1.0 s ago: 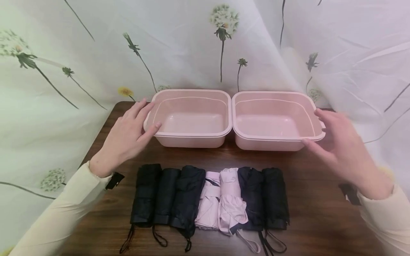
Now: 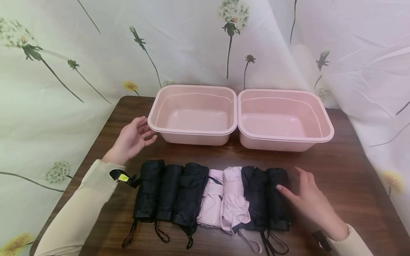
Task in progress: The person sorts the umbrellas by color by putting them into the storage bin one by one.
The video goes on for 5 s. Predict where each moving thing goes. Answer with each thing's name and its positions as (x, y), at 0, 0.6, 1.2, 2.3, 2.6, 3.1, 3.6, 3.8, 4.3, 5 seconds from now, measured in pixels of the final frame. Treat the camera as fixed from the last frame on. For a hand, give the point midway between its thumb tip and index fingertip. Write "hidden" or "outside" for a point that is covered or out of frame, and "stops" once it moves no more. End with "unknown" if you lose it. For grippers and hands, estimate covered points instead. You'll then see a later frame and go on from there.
black folded umbrella: (279, 198) (279, 198) (276, 198) (281, 197) (284, 194) (289, 184) (298, 170) (300, 162) (301, 144) (295, 118)
right hand: (279, 175) (269, 183) (268, 182) (273, 180) (277, 177) (284, 168) (294, 155) (295, 149) (294, 135) (290, 109)

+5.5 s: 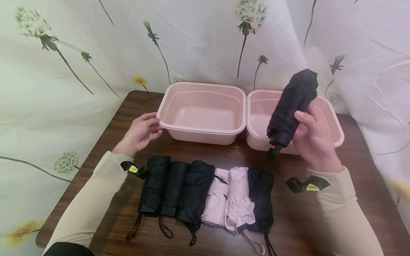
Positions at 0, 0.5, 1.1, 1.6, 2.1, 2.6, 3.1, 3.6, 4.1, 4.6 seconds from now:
black folded umbrella: (293, 108) (272, 102) (248, 103) (241, 100) (237, 101) (235, 103) (224, 120) stops
right hand: (285, 101) (265, 97) (241, 98) (235, 94) (232, 95) (232, 97) (246, 98) (280, 97) (313, 122) (295, 150)

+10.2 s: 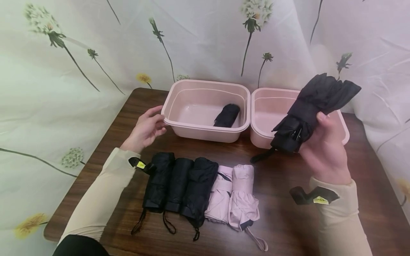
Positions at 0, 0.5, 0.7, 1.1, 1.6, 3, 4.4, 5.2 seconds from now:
loosely folded black umbrella: (309, 112) (290, 101) (283, 99) (265, 100) (252, 100) (231, 101) (199, 114) (199, 114)
right hand: (304, 105) (285, 96) (276, 95) (259, 97) (245, 96) (226, 99) (244, 99) (267, 123)

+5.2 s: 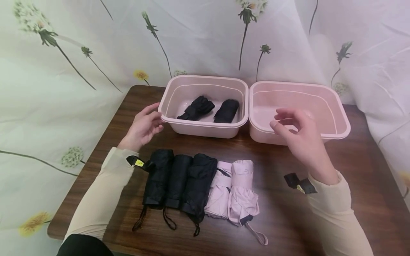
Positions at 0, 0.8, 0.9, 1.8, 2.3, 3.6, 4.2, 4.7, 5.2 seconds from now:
pink folded umbrella: (243, 191) (243, 191) (243, 191) (243, 191) (244, 192) (252, 184) (265, 171) (284, 153) (307, 132)
right hand: (265, 118) (243, 162) (241, 165) (235, 172) (237, 172) (249, 165) (261, 156) (280, 143) (305, 121)

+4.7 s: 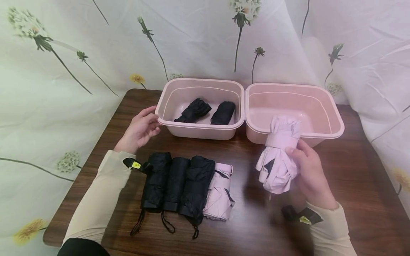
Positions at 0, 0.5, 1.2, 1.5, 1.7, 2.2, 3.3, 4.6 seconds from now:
pink folded umbrella: (280, 154) (302, 132) (307, 115) (311, 107) (307, 104) (288, 102) (277, 101) (267, 118)
right hand: (276, 144) (300, 121) (303, 109) (304, 101) (299, 101) (281, 101) (273, 99) (282, 103)

